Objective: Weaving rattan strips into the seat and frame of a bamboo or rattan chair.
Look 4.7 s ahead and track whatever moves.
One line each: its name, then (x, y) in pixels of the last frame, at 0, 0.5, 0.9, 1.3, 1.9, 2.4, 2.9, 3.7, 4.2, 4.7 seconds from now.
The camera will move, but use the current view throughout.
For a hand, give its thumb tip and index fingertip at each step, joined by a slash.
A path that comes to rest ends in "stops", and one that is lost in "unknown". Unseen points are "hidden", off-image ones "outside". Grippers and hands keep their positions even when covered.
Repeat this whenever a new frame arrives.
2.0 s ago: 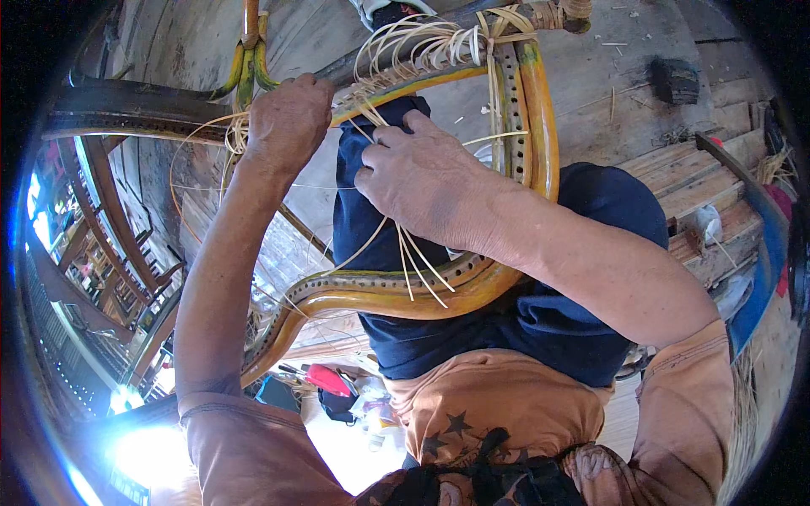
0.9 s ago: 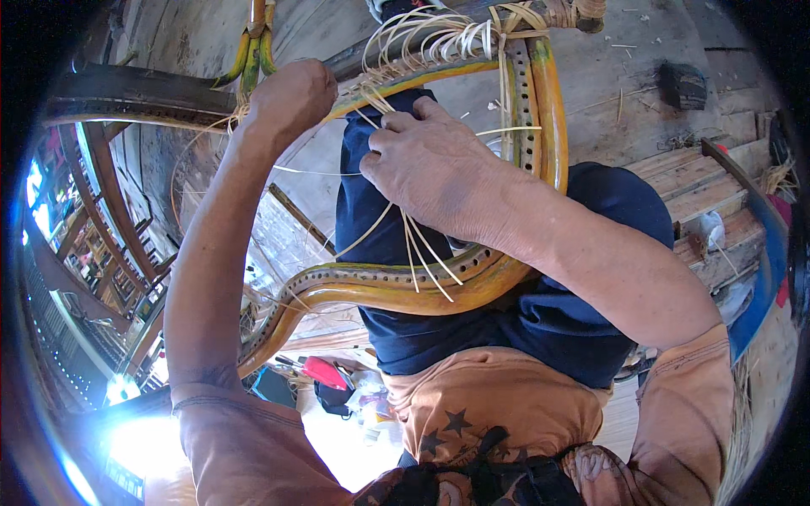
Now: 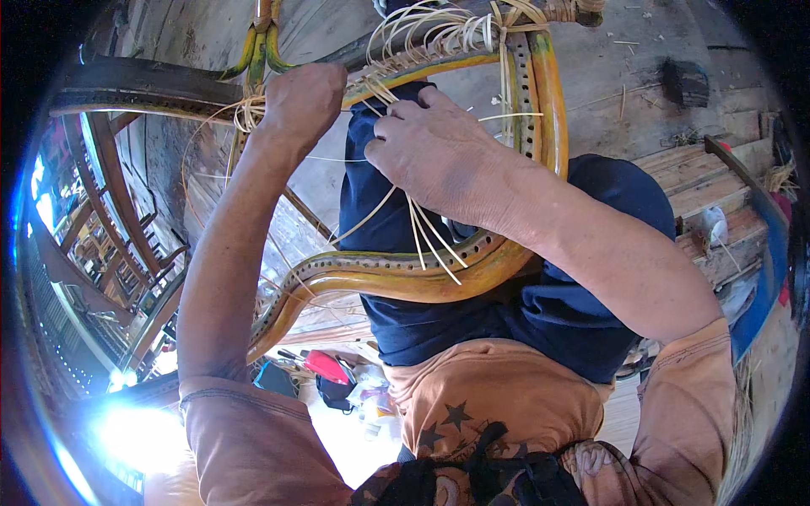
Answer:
yellow rattan chair frame: (347, 91) (347, 95) (354, 93) (367, 81) (304, 88) (314, 79) (314, 72) (314, 74) (317, 69) (331, 87)
left hand: (328, 85)/(326, 89) (331, 81)/(323, 86) (341, 77)/(336, 77) (351, 75)/(344, 73) (324, 77)/(314, 81) (329, 90)/(324, 88) (327, 87)/(333, 93) (322, 104)/(327, 105) (329, 94)/(333, 95) (360, 98)/(366, 102)
right hand: (401, 163)/(387, 155) (396, 165)/(381, 158) (397, 161)/(382, 154) (405, 164)/(392, 151) (697, 328)/(702, 316) (695, 313)/(695, 308) (710, 323)/(713, 318) (716, 313)/(721, 310) (710, 319)/(712, 315) (722, 331)/(727, 324)

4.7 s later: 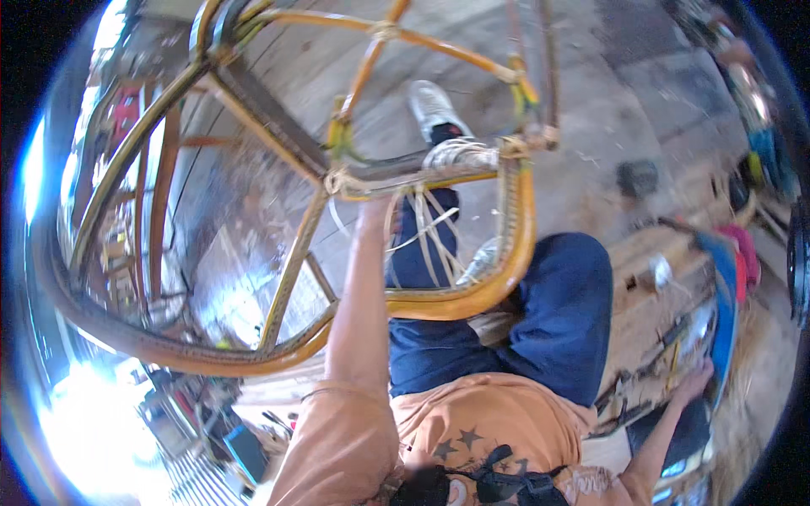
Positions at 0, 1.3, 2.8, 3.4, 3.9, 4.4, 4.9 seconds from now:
yellow rattan chair frame: (373, 183) (387, 187) (392, 181) (355, 189) stops
black-handled pruning shears: (610, 407) hidden hidden (612, 385) (645, 401) (488, 358) (413, 337)
bunch of thin rattan strips: (428, 230) (434, 210) (448, 221) (413, 247) (407, 235) (401, 238) (397, 238)
left hand: (394, 195)/(397, 199) (401, 196)/(404, 199) (412, 200)/(412, 199) (341, 301)/(350, 305) (370, 322)/(366, 335) (372, 339)/(376, 351) (369, 336)/(373, 350)
right hand: (702, 363)/(706, 356) (410, 166)/(411, 168) (404, 133)/(397, 121) (608, 386)/(619, 379) (649, 380)/(647, 378) (460, 364)/(487, 372) (381, 341)/(422, 349)

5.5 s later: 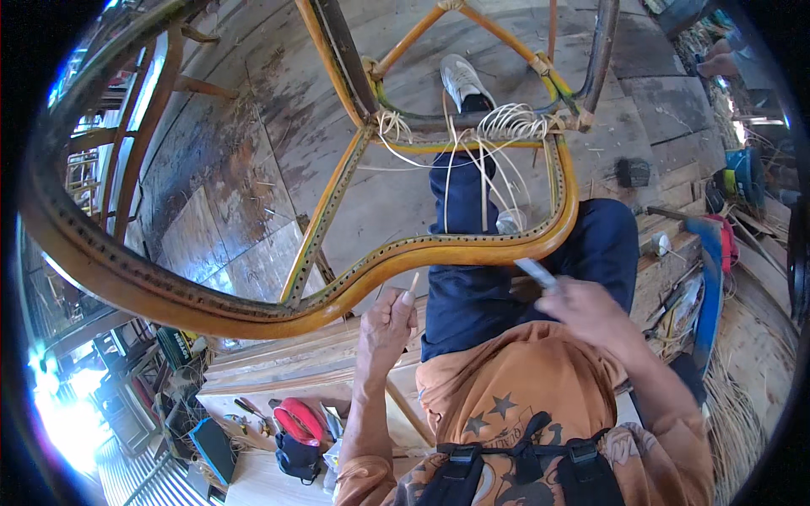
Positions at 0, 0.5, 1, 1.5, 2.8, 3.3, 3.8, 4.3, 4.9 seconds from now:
black-handled pruning shears: (554, 288) (632, 359) (632, 359) (632, 359) (632, 359) (632, 359) (632, 359) hidden hidden
bunch of thin rattan strips: (481, 177) (481, 177) (462, 165) (464, 82) (463, 79) (460, 78) (477, 80) (466, 102) (464, 99)
single pale rattan strip: (411, 161) (411, 161) (411, 161) (413, 74) (426, 70) (430, 161) stops
left hand: (408, 294)/(412, 311) (402, 230)/(397, 236) (437, 139)/(433, 127) (437, 106)/(444, 110) (474, 100)/(476, 104) (472, 98)/(474, 107) (479, 113)/(473, 123) (467, 114)/(461, 102) (465, 104)/(464, 91)
right hand: (541, 297)/(552, 300) (655, 266)/(654, 255) (481, 153)/(470, 127) (441, 73)/(445, 82) (477, 77)/(474, 78) outside (488, 98)/(479, 91) (485, 101)/(479, 101) (481, 109)/(476, 112)

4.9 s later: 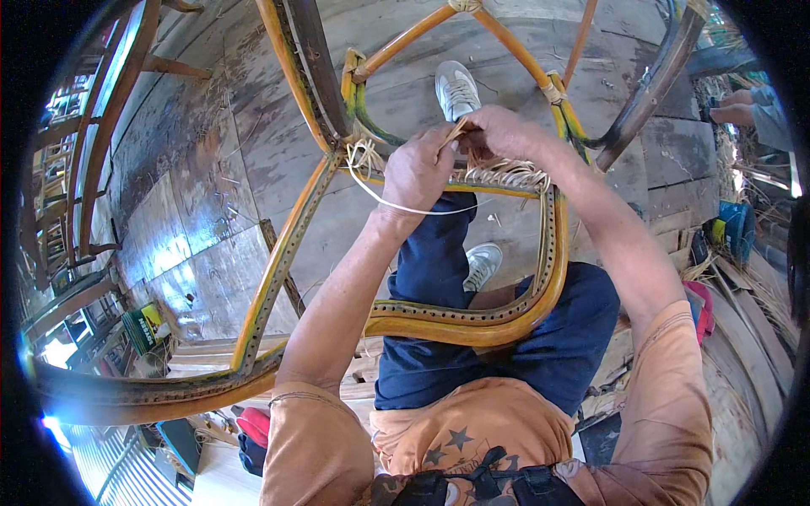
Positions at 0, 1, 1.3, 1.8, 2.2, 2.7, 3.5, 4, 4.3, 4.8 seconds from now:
left hand: (450, 144)/(452, 126) (445, 152)/(446, 138) (451, 146)/(453, 137) (448, 157)/(449, 148) (457, 149)/(458, 132) (447, 164)/(452, 154) (458, 149)/(463, 138) (452, 163)/(456, 149) (457, 161)/(459, 149) (449, 162)/(453, 149)
right hand: (467, 145)/(461, 147) (479, 144)/(475, 147) (468, 130)/(470, 141) (467, 145)/(470, 150) (474, 134)/(477, 138) (473, 160)/(469, 157) (474, 145)/(473, 145) (472, 157)/(470, 155) (472, 147)/(472, 143) (467, 154)/(460, 159)

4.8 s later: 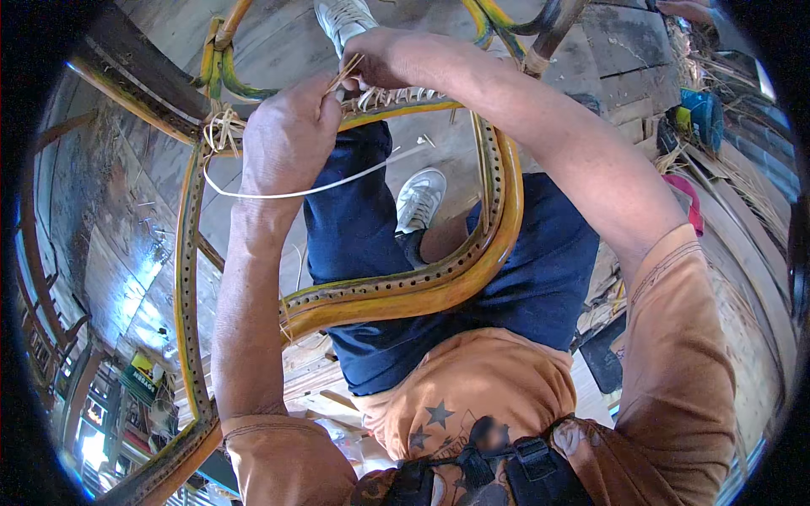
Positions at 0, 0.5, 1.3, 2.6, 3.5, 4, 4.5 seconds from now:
yellow rattan chair frame: (247, 137) (238, 133) (252, 133) (285, 153) (271, 163) stops
bunch of thin rattan strips: (337, 81) (346, 83) (340, 42) (385, 79) (257, 146) (223, 122) (282, 92)
single pale rattan strip: (304, 192) (304, 192) (304, 192) (304, 192) (338, 6) (335, 66) (320, 118)
left hand: (328, 98)/(331, 80) (330, 95)/(329, 87) (372, 42)/(349, 58) (396, 111)/(387, 89) (278, 144)/(269, 134) (227, 128)/(224, 130) (272, 111)/(267, 110)
right hand: (360, 80)/(354, 88) (361, 83)/(355, 88) (499, 273)/(497, 236) (465, 285)/(440, 253) outside (384, 38)/(380, 33) (332, 138)/(331, 133)

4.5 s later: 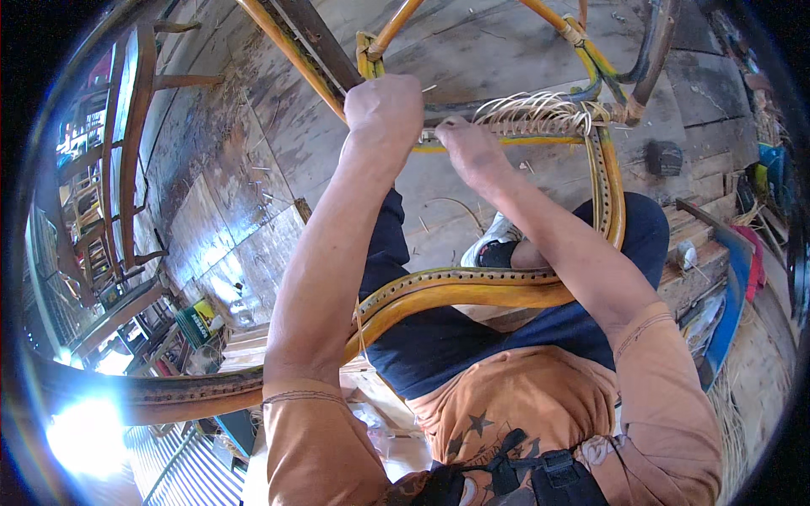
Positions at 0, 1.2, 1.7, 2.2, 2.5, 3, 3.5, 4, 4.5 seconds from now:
bunch of thin rattan strips: (411, 95) (379, 109) (384, 128) (373, 100) (379, 95) (390, 102) (386, 112) (384, 122) (562, 274)
left hand: (402, 107)/(397, 106) (400, 114)/(378, 92) (392, 127)/(386, 122) (383, 107)/(376, 102) (387, 96)/(381, 102) (393, 131)/(375, 120) (389, 125)/(375, 118) (380, 129)/(365, 123) (576, 283)/(575, 265)
right hand: (446, 141)/(445, 138) (470, 172)/(475, 175) (406, 136)/(404, 123) (407, 128)/(404, 113) (404, 116)/(406, 108) (403, 113)/(403, 102) (417, 87)/(418, 92) (429, 76)/(423, 68) (593, 265)/(581, 248)

